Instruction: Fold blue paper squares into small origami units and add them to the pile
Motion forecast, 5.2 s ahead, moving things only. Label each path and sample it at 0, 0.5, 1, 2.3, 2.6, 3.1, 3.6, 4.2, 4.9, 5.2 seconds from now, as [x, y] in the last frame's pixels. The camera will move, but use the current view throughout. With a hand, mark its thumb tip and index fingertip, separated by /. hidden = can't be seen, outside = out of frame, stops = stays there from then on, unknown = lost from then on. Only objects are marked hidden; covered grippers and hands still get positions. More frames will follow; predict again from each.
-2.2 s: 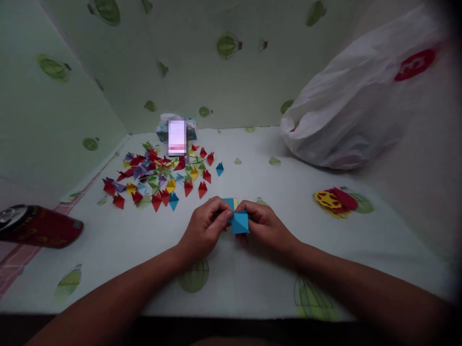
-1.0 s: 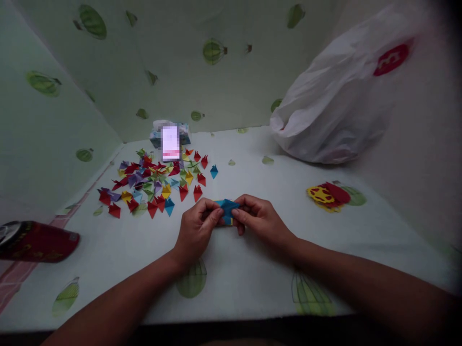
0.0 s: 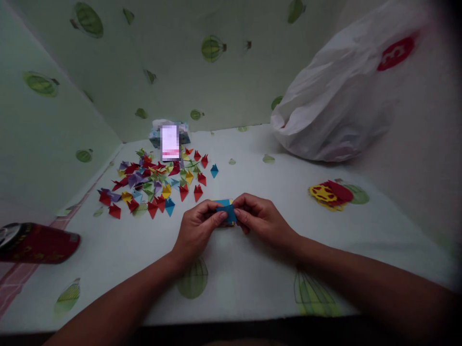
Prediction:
folded blue origami paper: [229, 214] [230, 215] [230, 214] [231, 214] [232, 216] [231, 217] [231, 220] [228, 224] [229, 227] [229, 228]
left hand: [229, 213]/[226, 213] [230, 214]/[227, 212] [229, 218]/[223, 210] [227, 215]/[227, 216] [227, 216]/[227, 217] [229, 219]/[228, 221] stops
right hand: [233, 212]/[234, 215] [234, 213]/[235, 217] [235, 212]/[237, 217] [234, 210]/[234, 211] [233, 209]/[235, 214] [233, 210]/[235, 218] [232, 213]/[236, 220] [232, 216]/[233, 224] stops

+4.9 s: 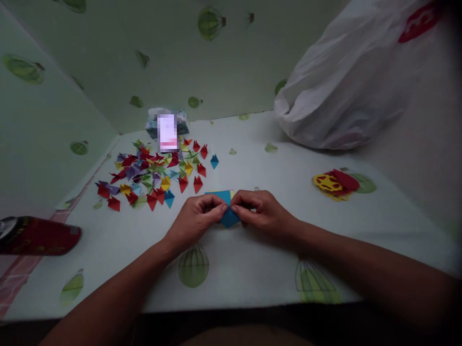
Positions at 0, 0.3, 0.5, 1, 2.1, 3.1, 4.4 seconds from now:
folded blue origami paper: [230, 218] [230, 219] [229, 222] [225, 213] [229, 216] [228, 212] [229, 204]
left hand: [229, 206]/[228, 214] [229, 208]/[227, 213] [230, 214]/[226, 216] [224, 207]/[222, 209] [232, 206]/[229, 208] [230, 205]/[228, 211] [229, 202]/[224, 204]
right hand: [232, 209]/[234, 217] [232, 209]/[234, 216] [233, 213]/[235, 220] [228, 214]/[230, 213] [234, 208]/[239, 215] [231, 208]/[239, 217] [232, 200]/[237, 206]

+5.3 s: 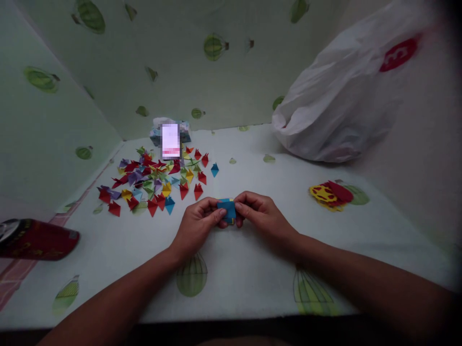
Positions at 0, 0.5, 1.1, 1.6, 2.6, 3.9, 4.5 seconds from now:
folded blue origami paper: [227, 211] [228, 215] [228, 216] [229, 216] [229, 216] [228, 229] [229, 219]
left hand: [229, 210]/[226, 209] [227, 210]/[226, 207] [228, 211]/[225, 209] [229, 213]/[225, 209] [236, 220]/[228, 230] [225, 218]/[219, 233] [227, 214]/[215, 227]
right hand: [233, 205]/[234, 212] [231, 210]/[234, 217] [232, 208]/[236, 218] [232, 208]/[235, 218] [233, 211]/[239, 220] [226, 228]/[237, 234] [229, 216]/[238, 226]

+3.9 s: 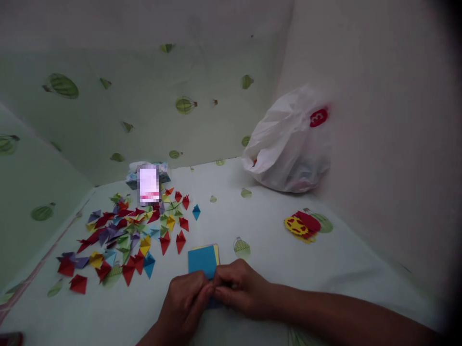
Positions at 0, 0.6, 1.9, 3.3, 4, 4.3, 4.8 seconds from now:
folded blue origami paper: [214, 298] [214, 283] [209, 270] [210, 270] [211, 276] stops
left hand: [209, 285]/[205, 304] [210, 279]/[200, 295] [208, 268]/[204, 274] [213, 273]/[205, 279] [211, 271]/[207, 267] [210, 270]/[203, 267] [213, 275]/[207, 268]
right hand: [211, 297]/[224, 301] [214, 279]/[224, 288] [214, 264]/[223, 279] [211, 276]/[218, 276] [214, 274]/[221, 277] [214, 270]/[220, 269] [215, 276]/[214, 268]

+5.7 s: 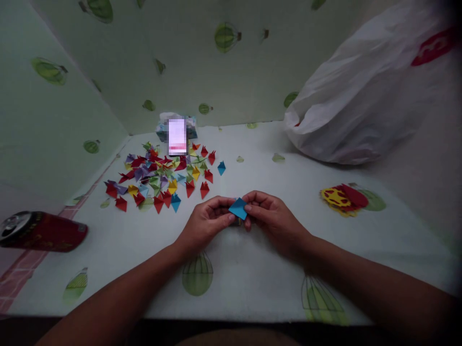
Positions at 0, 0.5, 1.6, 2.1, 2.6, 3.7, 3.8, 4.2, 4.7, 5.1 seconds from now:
folded blue origami paper: [238, 209] [235, 210] [235, 212] [237, 214] [238, 221] [245, 218] [246, 220] [235, 210] [237, 205] [238, 205]
left hand: [239, 216]/[238, 204] [236, 213]/[233, 207] [234, 208]/[231, 211] [237, 212]/[234, 213] [239, 216]/[235, 220] [239, 217]/[239, 203] [241, 219]/[240, 213] [231, 207]/[228, 205] [237, 211]/[232, 205] [237, 210]/[233, 207]
right hand: [242, 206]/[242, 206] [237, 210]/[239, 209] [238, 213]/[240, 213] [242, 212]/[247, 219] [241, 212]/[249, 222] [241, 204]/[250, 216] [239, 205]/[248, 218] [236, 220]/[235, 208] [238, 210]/[238, 207] [240, 211]/[240, 211]

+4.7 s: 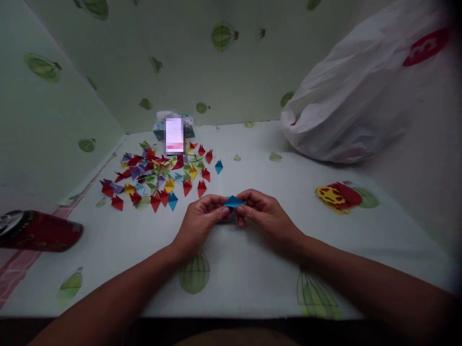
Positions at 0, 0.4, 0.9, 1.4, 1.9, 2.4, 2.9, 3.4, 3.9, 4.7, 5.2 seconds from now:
folded blue origami paper: [233, 203] [234, 203] [234, 205] [235, 208] [233, 210] [233, 214] [234, 216] [239, 225] [240, 219] [234, 215] [234, 214]
left hand: [233, 208]/[229, 203] [234, 208]/[230, 205] [234, 210]/[230, 211] [233, 209]/[230, 213] [231, 209]/[230, 213] [232, 210]/[229, 217] [234, 212]/[229, 221] [238, 218]/[230, 229] [236, 214]/[230, 226] [236, 214]/[229, 223] [233, 210]/[229, 222]
right hand: [235, 207]/[235, 205] [236, 209]/[237, 209] [236, 209]/[244, 215] [237, 208]/[246, 219] [236, 211]/[242, 217] [237, 211]/[244, 221] [232, 212]/[243, 223] [234, 213]/[243, 224] [237, 205]/[243, 221] [236, 212]/[244, 226] [235, 208]/[243, 221]

